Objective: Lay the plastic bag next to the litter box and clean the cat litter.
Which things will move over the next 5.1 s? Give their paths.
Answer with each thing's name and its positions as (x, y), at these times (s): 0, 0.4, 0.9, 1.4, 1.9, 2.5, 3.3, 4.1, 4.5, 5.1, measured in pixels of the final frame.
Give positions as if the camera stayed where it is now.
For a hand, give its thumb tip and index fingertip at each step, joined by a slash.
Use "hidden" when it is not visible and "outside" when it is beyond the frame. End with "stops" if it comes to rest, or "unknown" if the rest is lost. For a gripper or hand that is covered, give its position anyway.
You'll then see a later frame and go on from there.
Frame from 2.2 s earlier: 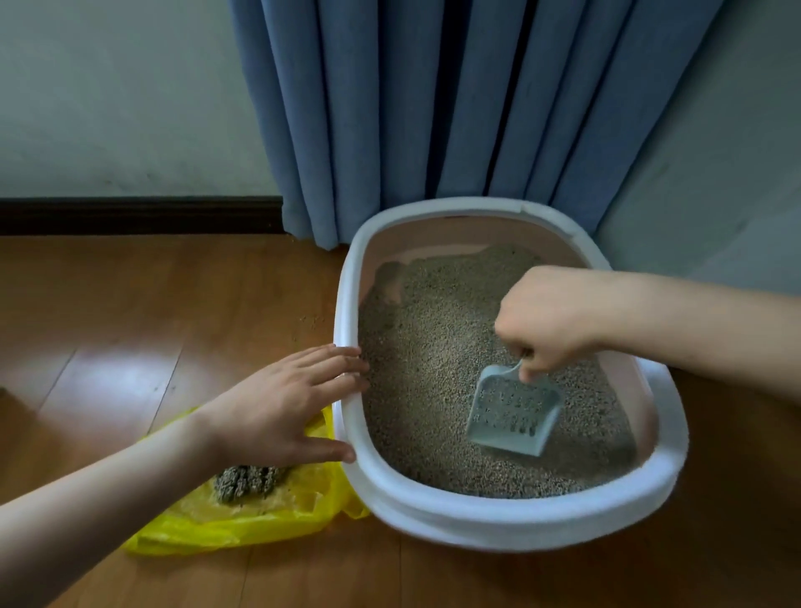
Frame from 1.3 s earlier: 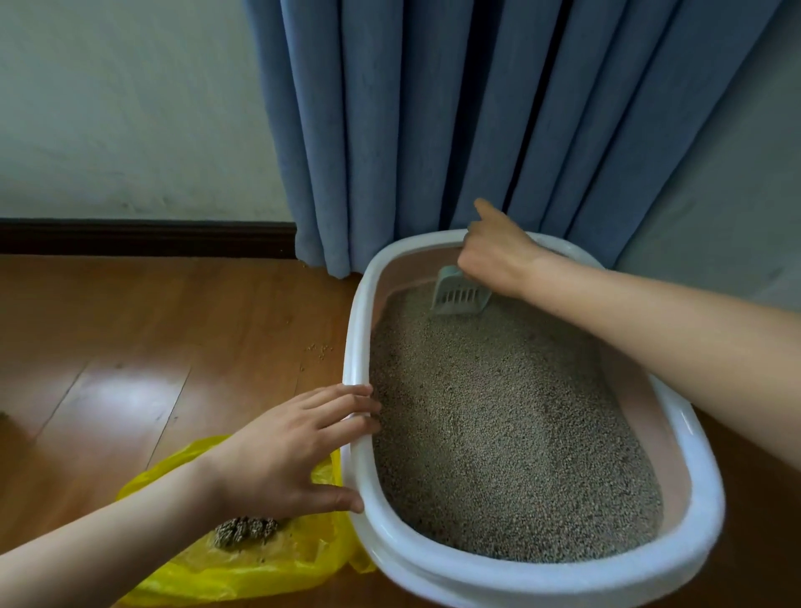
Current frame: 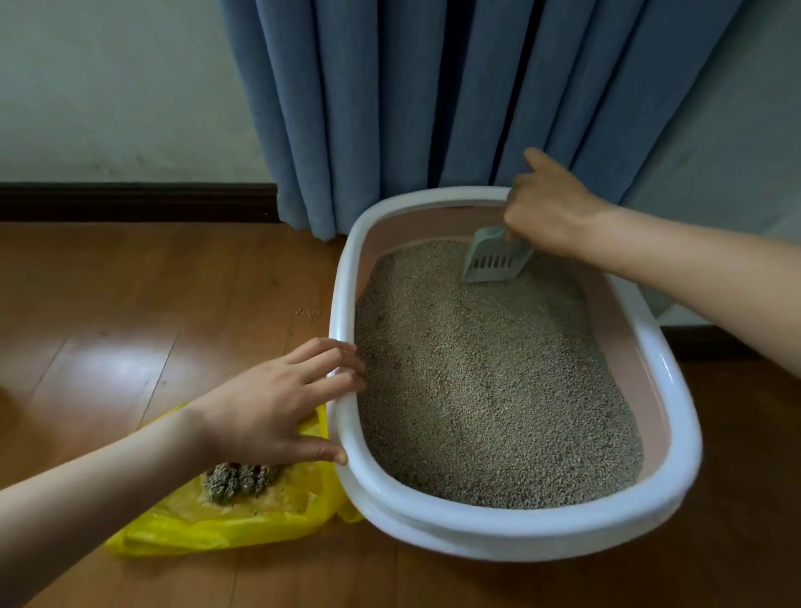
light blue litter scoop: (498, 253) (576, 393) (550, 293) (451, 351) (417, 337) (409, 378) (583, 381) (577, 353) (436, 350) (549, 329)
left hand: (353, 454)/(362, 391) (372, 478)/(389, 419) (378, 482)/(390, 431) (376, 478)/(384, 419) (372, 474)/(366, 425) stops
right hand: (519, 235)/(534, 233) (568, 364)/(586, 339) (548, 271)/(570, 253) (449, 320)/(478, 297) (408, 314)/(428, 293) (416, 342)/(459, 332) (574, 349)/(612, 321) (575, 327)/(614, 314) (453, 333)/(494, 334) (570, 315)/(623, 329)

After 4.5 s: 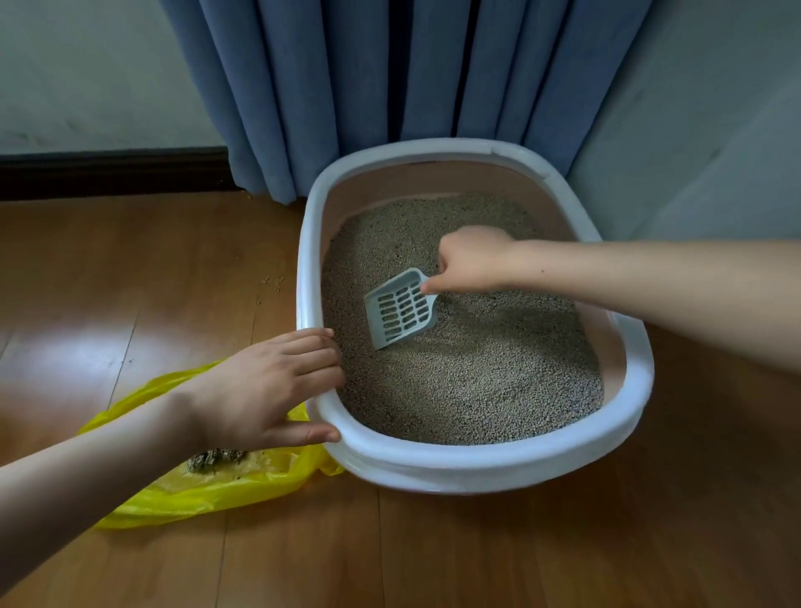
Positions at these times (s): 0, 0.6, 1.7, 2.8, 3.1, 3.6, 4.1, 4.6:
light blue litter scoop: (404, 306) (513, 277) (455, 256) (437, 279) (453, 331) (460, 215) (484, 335) (480, 349)
right hand: (421, 288)/(460, 285) (533, 262)/(582, 270) (487, 263)/(488, 239) (469, 282)/(440, 257) (486, 326)/(453, 301) (481, 230)/(464, 214) (513, 347)/(485, 307) (509, 361)/(477, 316)

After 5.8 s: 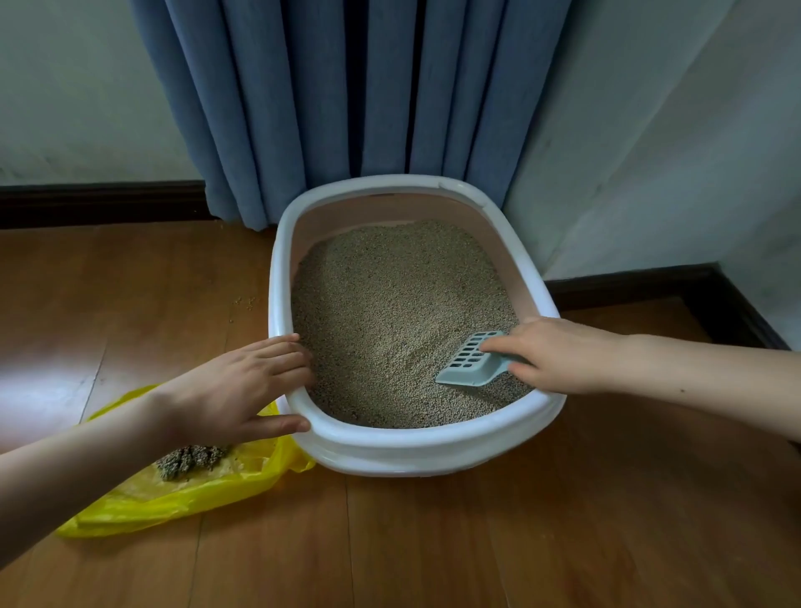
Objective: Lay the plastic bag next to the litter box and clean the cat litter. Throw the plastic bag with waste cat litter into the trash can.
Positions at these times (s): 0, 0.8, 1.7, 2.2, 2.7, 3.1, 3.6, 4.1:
yellow plastic waste bag: (192, 474) (192, 474) (191, 456) (162, 437) (117, 379) outside (150, 13) hidden
left hand: (315, 419)/(312, 384) (313, 415)/(319, 374) (114, 465)/(71, 440) (74, 438)/(67, 432) outside outside outside unknown
right hand: (502, 355)/(470, 339) (440, 340)/(433, 318) (256, 396)/(257, 391) (202, 379)/(216, 349) (239, 291)/(208, 297) outside outside outside

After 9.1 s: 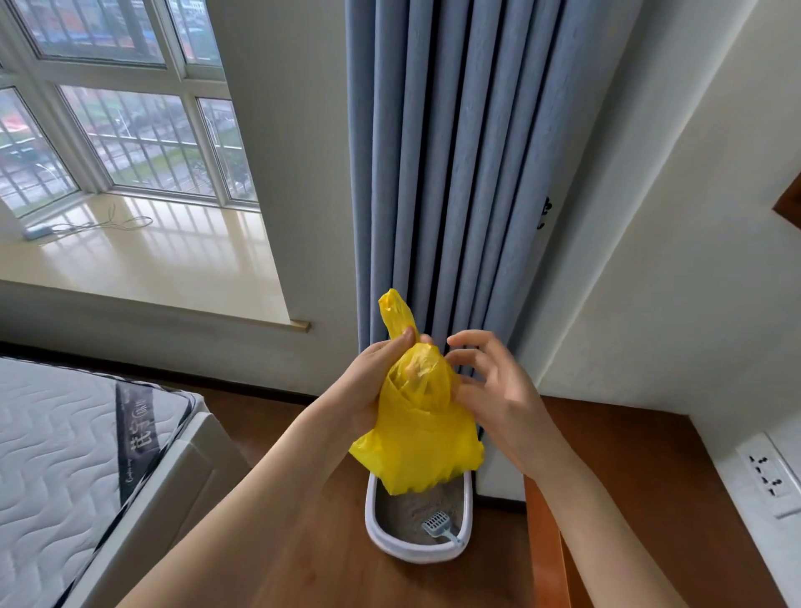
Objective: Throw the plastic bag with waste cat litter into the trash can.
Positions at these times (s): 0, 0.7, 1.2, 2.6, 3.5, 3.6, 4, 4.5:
yellow plastic waste bag: (419, 426) (420, 422) (424, 384) (440, 403) (446, 430) (443, 439) (366, 446) (75, 579)
left hand: (415, 329)/(435, 350) (422, 327)/(433, 349) (375, 298)/(398, 315) (445, 383)/(442, 387) (443, 385)/(449, 394) (442, 392)/(445, 394) (352, 438)/(341, 403) outside
right hand: (444, 387)/(444, 348) (466, 338)/(451, 347) (499, 318)/(506, 334) (442, 292)/(453, 317) (432, 372)/(426, 359) (430, 375)/(420, 371) (370, 404)/(360, 405) (81, 514)/(74, 525)

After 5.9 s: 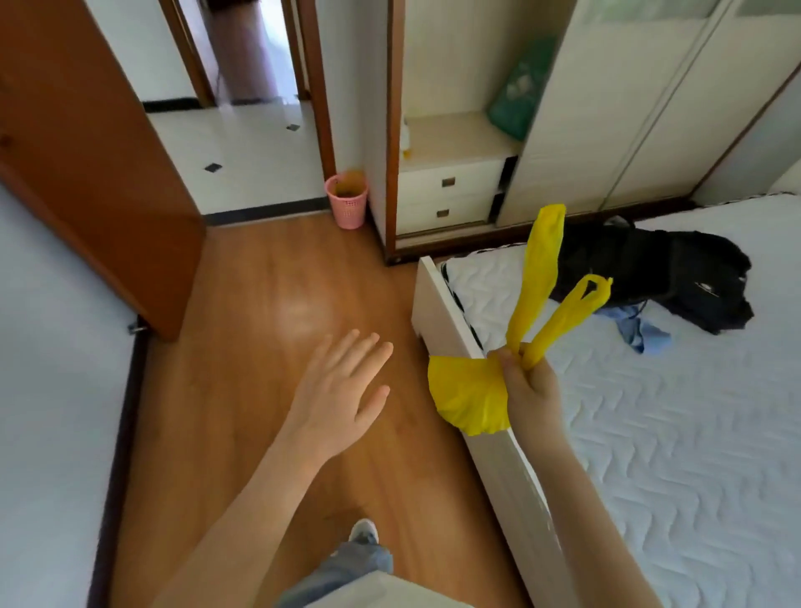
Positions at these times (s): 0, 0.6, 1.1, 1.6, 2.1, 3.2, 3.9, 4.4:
yellow plastic waste bag: (478, 386) (378, 228) (358, 140) (308, 105) (300, 72) (320, 74) (337, 142) (344, 175)
left hand: (384, 383)/(385, 346) (303, 246)/(301, 231) (295, 143)/(288, 138) (250, 104)/(249, 100) (255, 75)/(258, 77) (307, 79)/(316, 67) (335, 145)/(337, 149) (335, 158)/(340, 155)
right hand: (504, 352)/(493, 357) (391, 198)/(382, 198) (363, 121)/(359, 128) (316, 88)/(314, 92) (309, 57)/(306, 61) (328, 65)/(326, 75) (331, 145)/(338, 141) (347, 173)/(350, 175)

